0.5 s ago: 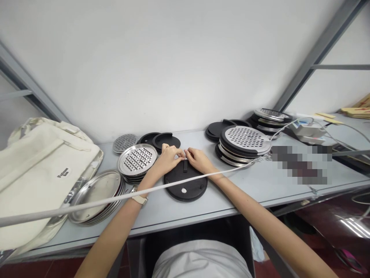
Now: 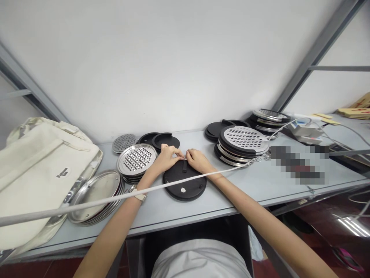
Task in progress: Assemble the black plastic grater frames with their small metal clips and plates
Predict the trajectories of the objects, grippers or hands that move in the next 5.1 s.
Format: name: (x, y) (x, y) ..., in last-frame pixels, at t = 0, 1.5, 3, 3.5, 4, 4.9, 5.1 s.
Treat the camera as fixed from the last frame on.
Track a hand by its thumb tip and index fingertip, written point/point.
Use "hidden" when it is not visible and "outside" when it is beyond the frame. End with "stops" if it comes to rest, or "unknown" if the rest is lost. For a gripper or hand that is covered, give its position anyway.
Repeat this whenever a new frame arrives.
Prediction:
small metal clip: (185, 158) (186, 158) (186, 157) (186, 156) (190, 155) (191, 154) (189, 151)
left hand: (184, 157)/(184, 158) (184, 158)/(185, 159) (186, 158)/(186, 159) (187, 157)/(187, 159) (188, 156)/(191, 158) (188, 155)/(190, 156) (186, 154)/(190, 153)
right hand: (187, 153)/(186, 158) (187, 154)/(183, 148) (187, 156)/(182, 150) (188, 153)/(183, 150) (193, 152)/(187, 148) (194, 148)/(192, 147) (192, 148)/(190, 149)

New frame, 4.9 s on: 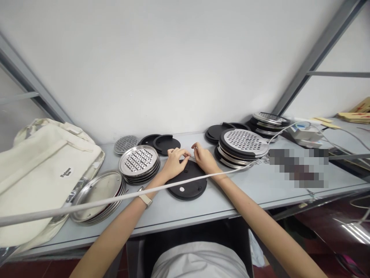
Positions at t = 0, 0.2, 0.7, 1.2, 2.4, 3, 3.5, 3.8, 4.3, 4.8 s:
round black plastic grater frame with white sticker: (187, 180) (187, 180) (187, 180) (187, 179) (195, 182) stops
left hand: (188, 157)/(191, 157) (187, 156)/(191, 154) (181, 151)/(180, 148) (188, 168)/(186, 158) (190, 161)/(193, 159) (191, 160)/(195, 160) stops
right hand: (195, 150)/(192, 149) (193, 150)/(191, 151) (190, 153)/(190, 159) (194, 153)/(193, 157) (196, 158)/(194, 161) (197, 157)/(196, 161) (197, 159)/(195, 160) (197, 158)/(195, 160) (197, 159)/(195, 161) (199, 158)/(198, 158)

